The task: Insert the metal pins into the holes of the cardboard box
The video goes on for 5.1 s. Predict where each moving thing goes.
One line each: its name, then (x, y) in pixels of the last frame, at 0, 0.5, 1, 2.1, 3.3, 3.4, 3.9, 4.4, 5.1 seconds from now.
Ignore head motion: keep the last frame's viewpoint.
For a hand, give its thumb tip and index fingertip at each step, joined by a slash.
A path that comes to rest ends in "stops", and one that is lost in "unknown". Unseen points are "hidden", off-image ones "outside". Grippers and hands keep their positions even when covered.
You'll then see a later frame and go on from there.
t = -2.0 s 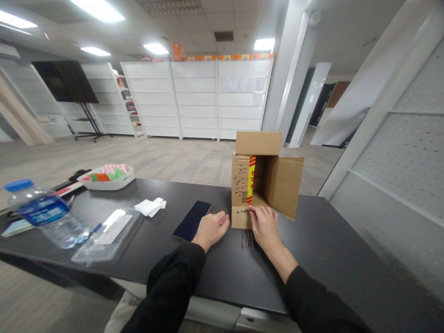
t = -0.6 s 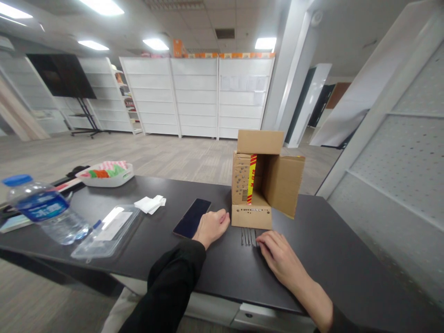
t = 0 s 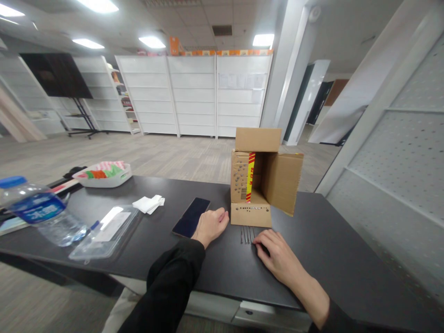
right hand: (259, 244)/(254, 247) (268, 229)/(261, 227) (279, 221)/(262, 221) (265, 206)/(267, 211) (253, 209)/(252, 209) stops

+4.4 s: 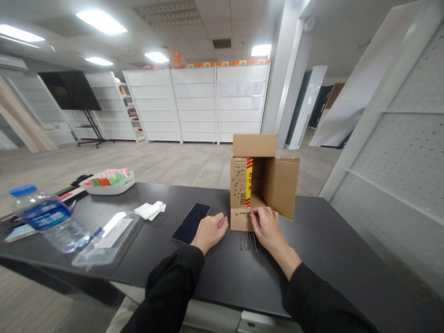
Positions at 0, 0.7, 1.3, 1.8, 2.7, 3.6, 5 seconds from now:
thin metal pin: (250, 213) (250, 212) (253, 210) (256, 213) (259, 243) stops
right hand: (253, 215)/(252, 216) (253, 215)/(250, 214) (259, 212)/(257, 211) (261, 213)/(260, 213) (264, 251)/(261, 255) (265, 250)/(261, 254) (268, 244)/(264, 244)

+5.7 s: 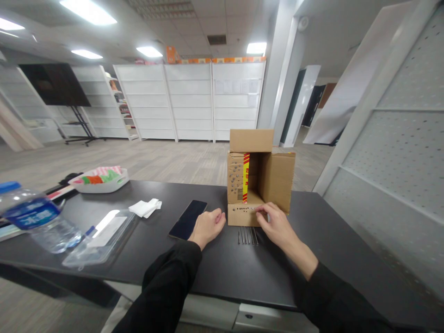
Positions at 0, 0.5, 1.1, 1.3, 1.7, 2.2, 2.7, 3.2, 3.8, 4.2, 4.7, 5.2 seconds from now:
thin metal pin: hidden (249, 207) (248, 208) (248, 208) (248, 208) (248, 208) (248, 208) (247, 207) (249, 205) (261, 224) (260, 236) (259, 235)
right hand: (259, 213)/(256, 214) (251, 208)/(250, 210) (252, 208)/(251, 210) (252, 208)/(251, 210) (252, 207)/(251, 210) (252, 207)/(252, 209) (251, 210)/(250, 211) (251, 209)/(247, 208) (254, 208)/(251, 208) (265, 235)/(262, 237) (266, 245)/(262, 248) (265, 244)/(261, 248)

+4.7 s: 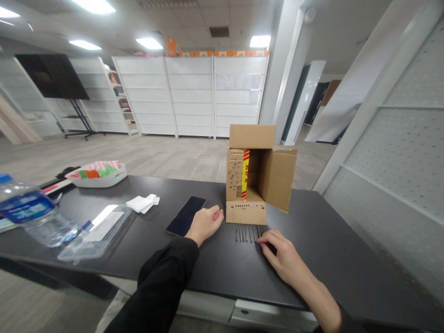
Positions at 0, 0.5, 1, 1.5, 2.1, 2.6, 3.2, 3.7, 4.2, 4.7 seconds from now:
right hand: (264, 243)/(259, 246) (263, 242)/(259, 246) (262, 241)/(257, 244) (262, 241)/(257, 244) (265, 239)/(259, 241) (255, 213)/(251, 213) (252, 208)/(247, 205) stops

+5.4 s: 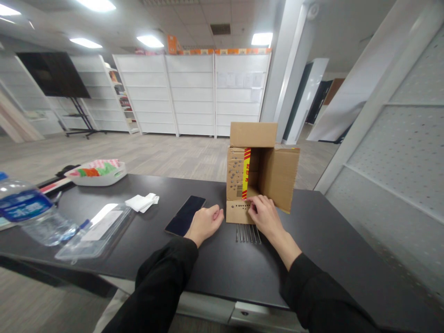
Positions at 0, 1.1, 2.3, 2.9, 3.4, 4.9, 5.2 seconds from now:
thin metal pin: (249, 203) (248, 202) (248, 204) (257, 217) (263, 235) stops
right hand: (253, 206)/(247, 203) (254, 206)/(249, 201) (252, 207)/(248, 207) (266, 218)/(262, 217) (269, 241)/(266, 243) (268, 243)/(261, 244) (268, 244)/(262, 245)

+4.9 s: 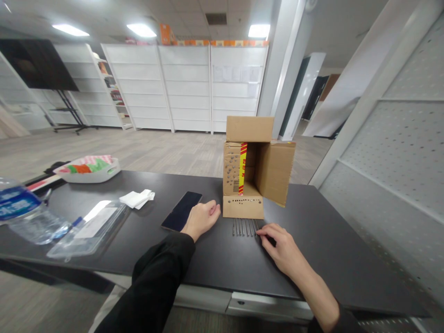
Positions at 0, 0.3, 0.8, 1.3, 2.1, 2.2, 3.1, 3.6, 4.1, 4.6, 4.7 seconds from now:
right hand: (263, 236)/(257, 237) (264, 237)/(258, 238) (264, 236)/(258, 238) (264, 234)/(259, 234) (254, 203)/(248, 196) (254, 202)/(247, 195) (253, 201)/(247, 195) (253, 200)/(247, 194) (252, 202)/(247, 197) (253, 204)/(248, 202) (253, 204)/(248, 202)

